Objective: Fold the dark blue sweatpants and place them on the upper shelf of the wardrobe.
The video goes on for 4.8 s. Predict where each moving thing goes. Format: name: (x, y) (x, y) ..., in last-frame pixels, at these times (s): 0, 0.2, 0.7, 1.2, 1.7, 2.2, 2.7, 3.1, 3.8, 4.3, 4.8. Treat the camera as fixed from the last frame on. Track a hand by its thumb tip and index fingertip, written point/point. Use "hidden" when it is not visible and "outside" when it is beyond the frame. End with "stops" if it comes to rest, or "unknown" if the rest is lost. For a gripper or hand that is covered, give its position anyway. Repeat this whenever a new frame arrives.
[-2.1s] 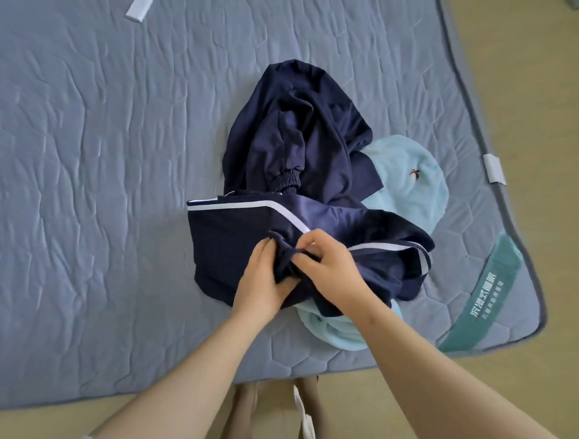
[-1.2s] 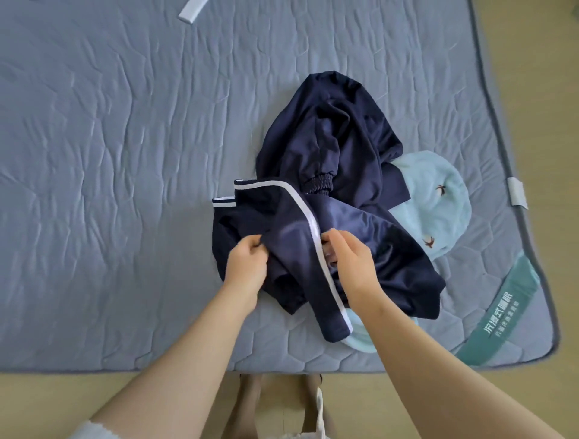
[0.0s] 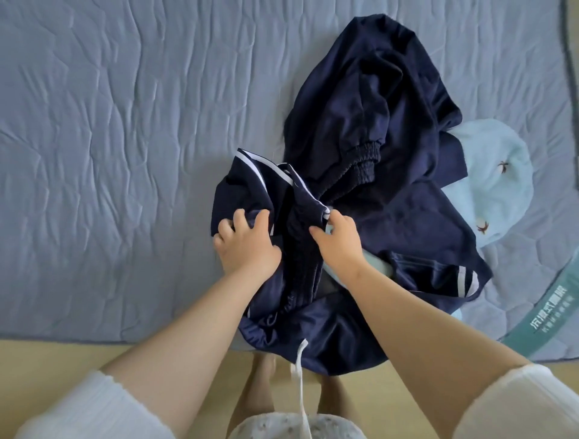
dark blue sweatpants with white side stripes: (294, 285) (293, 284) (262, 264) hidden hidden hidden hidden hidden hidden hidden hidden
left hand: (269, 239)/(262, 205) (265, 225)/(293, 173) outside unknown
right hand: (314, 224)/(318, 222) (305, 223)/(305, 221) outside unknown

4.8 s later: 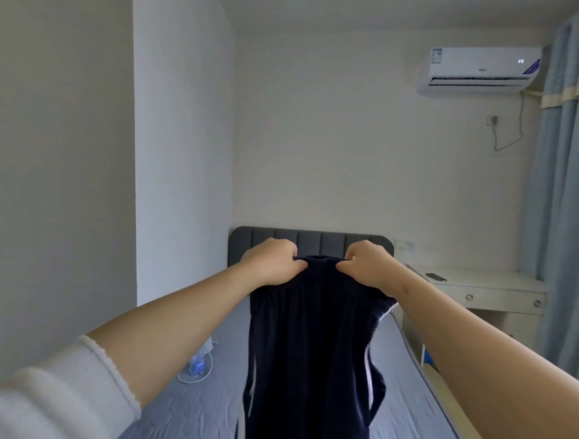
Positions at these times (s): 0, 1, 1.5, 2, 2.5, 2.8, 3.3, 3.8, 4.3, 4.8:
dark blue sweatpants with white side stripes: (312, 348) (312, 336) (306, 323) (310, 329) (319, 330) (327, 338) (272, 369) (231, 277) (209, 305) outside
left hand: (307, 257)/(288, 266) (345, 250)/(323, 226) (275, 250)/(281, 231) (288, 248)/(298, 254) (295, 252)/(304, 244) (289, 269)/(300, 262) (242, 296)/(245, 292) (216, 200)/(214, 198) (185, 260)/(179, 258) outside
right hand: (339, 263)/(348, 273) (340, 249)/(329, 246) (327, 228)/(329, 214) (321, 232)/(337, 219) (333, 253)/(325, 251) (339, 262)/(329, 262) (290, 296)/(290, 302) (268, 205)/(263, 211) (248, 260)/(241, 272) outside

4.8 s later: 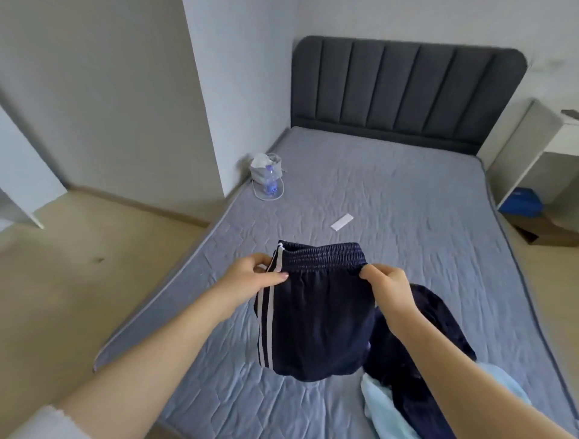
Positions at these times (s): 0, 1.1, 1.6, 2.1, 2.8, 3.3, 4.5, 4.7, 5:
dark blue sweatpants with white side stripes: (315, 312) (303, 317) (305, 324) (305, 327) (305, 329) (304, 336) (307, 336) (308, 340) (307, 345)
left hand: (286, 273)/(283, 269) (288, 314)/(288, 310) (269, 373)/(265, 362) (270, 385)/(269, 388) (284, 416)/(294, 380) (274, 400)/(289, 401) (291, 323)/(293, 300) (290, 346)/(284, 323) (280, 345)/(267, 347)
right hand: (360, 273)/(368, 283) (322, 330)/(329, 322) (332, 380)/(337, 375) (337, 395)/(338, 397) (319, 414)/(315, 380) (331, 405)/(317, 398) (327, 322)/(335, 306) (320, 340)/(336, 329) (318, 356)/(339, 348)

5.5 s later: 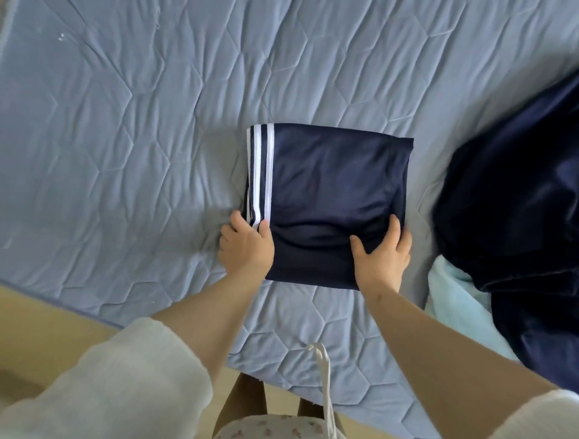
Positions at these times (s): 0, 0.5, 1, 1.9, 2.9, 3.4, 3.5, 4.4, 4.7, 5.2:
dark blue sweatpants with white side stripes: (326, 206) (321, 203) (273, 203) hidden hidden hidden hidden hidden hidden hidden
left hand: (261, 218)/(234, 214) (276, 185)/(266, 193) (149, 148)/(173, 174) unknown
right hand: (353, 234)/(395, 214) (345, 204)/(349, 214) (320, 173)/(330, 181) unknown

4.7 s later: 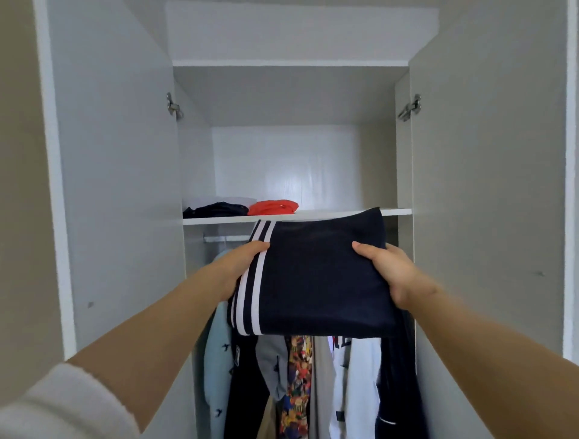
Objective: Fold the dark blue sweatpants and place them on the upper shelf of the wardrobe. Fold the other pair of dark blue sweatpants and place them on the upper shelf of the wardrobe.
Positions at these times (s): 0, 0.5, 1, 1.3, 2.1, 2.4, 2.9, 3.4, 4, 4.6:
dark blue sweatpants with white side stripes: (314, 276) (313, 203) (327, 186) (329, 204) (324, 209) (322, 208) (319, 202) (319, 202) hidden hidden
left hand: (271, 245)/(271, 256) (289, 184)/(290, 194) (307, 175)/(306, 183) (308, 196)/(304, 203) (314, 201)/(310, 207) (314, 200)/(309, 206) (310, 172)/(316, 168) (382, 194)/(382, 190) unknown
right hand: (349, 242)/(351, 243) (337, 187)/(337, 189) (342, 173)/(345, 176) (340, 197)/(337, 199) (319, 203)/(317, 207) (319, 202)/(318, 204) (329, 175)/(329, 178) (403, 199)/(399, 200) unknown

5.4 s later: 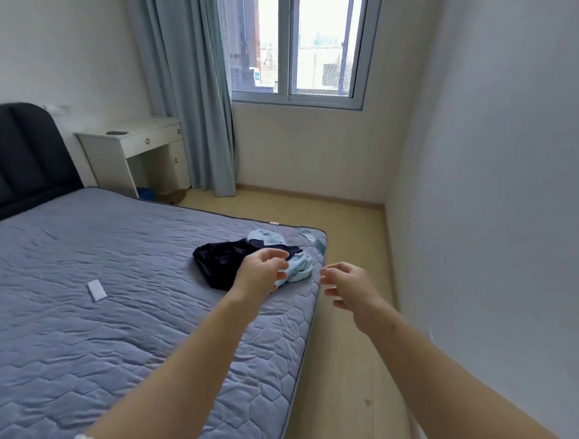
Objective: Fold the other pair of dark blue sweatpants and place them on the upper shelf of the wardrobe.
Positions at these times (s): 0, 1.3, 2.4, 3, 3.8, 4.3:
dark blue sweatpants with gathered waistband: (226, 261) (226, 261) (239, 255) (246, 240) (223, 180) (173, 107)
left hand: (282, 259)/(290, 254) (268, 189)/(271, 185) (256, 264)/(237, 261) (249, 247)/(248, 246) (193, 127)/(198, 123) outside
right hand: (323, 269)/(318, 272) (285, 184)/(284, 184) (253, 258)/(249, 260) (255, 249)/(242, 242) (207, 126)/(207, 119) (201, 14)/outside

